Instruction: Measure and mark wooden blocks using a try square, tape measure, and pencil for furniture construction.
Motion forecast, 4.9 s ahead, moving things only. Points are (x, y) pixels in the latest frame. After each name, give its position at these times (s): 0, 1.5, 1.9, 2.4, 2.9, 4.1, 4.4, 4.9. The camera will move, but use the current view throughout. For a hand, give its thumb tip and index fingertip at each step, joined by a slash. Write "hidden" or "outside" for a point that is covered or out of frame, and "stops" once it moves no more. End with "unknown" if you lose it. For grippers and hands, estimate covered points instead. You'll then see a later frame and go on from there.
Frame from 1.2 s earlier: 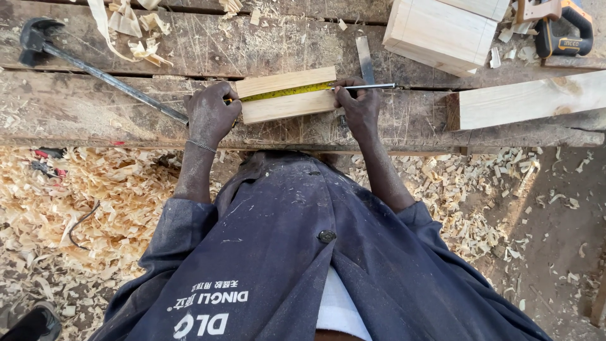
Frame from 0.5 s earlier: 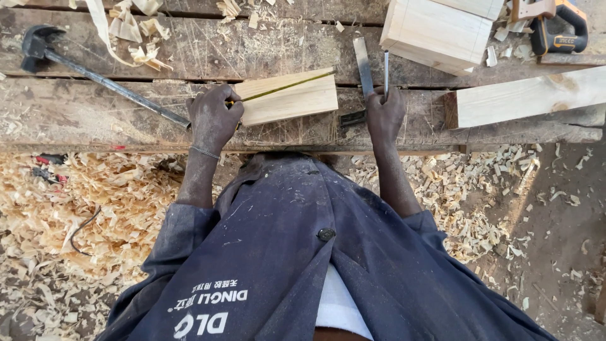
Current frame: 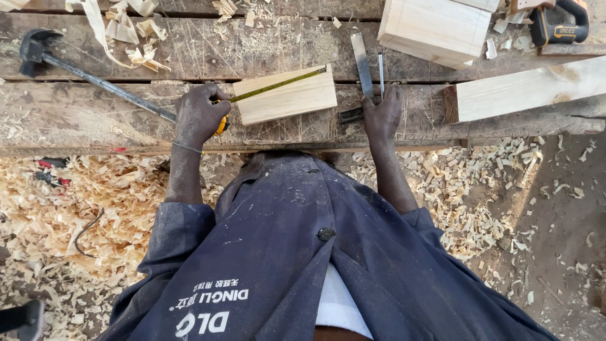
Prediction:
silver pencil: (382, 74) (326, 59) (325, 58) (325, 57) (327, 56) (330, 57) (346, 68) (284, 91)
left hand: (229, 104)/(229, 101) (224, 102)/(217, 108) (222, 107)/(220, 111) (231, 104)/(232, 108) (232, 104)/(233, 107) (232, 105)/(233, 106) (229, 106)/(228, 106) (237, 104)/(230, 98)
right hand: (366, 100)/(377, 94) (324, 79)/(321, 79) (323, 79)/(321, 79) (323, 77)/(320, 79) (323, 78)/(320, 77) (323, 78)/(320, 77) (328, 66)/(311, 79) (262, 94)/(257, 96)

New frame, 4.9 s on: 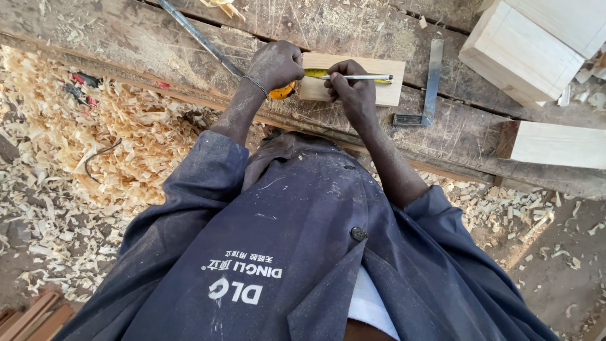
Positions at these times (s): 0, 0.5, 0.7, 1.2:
silver pencil: (358, 78) (357, 80) (379, 83) (400, 92)
right hand: (335, 74)/(330, 74) (332, 77)/(327, 76) (376, 67)/(373, 58) (394, 80)/(393, 78)

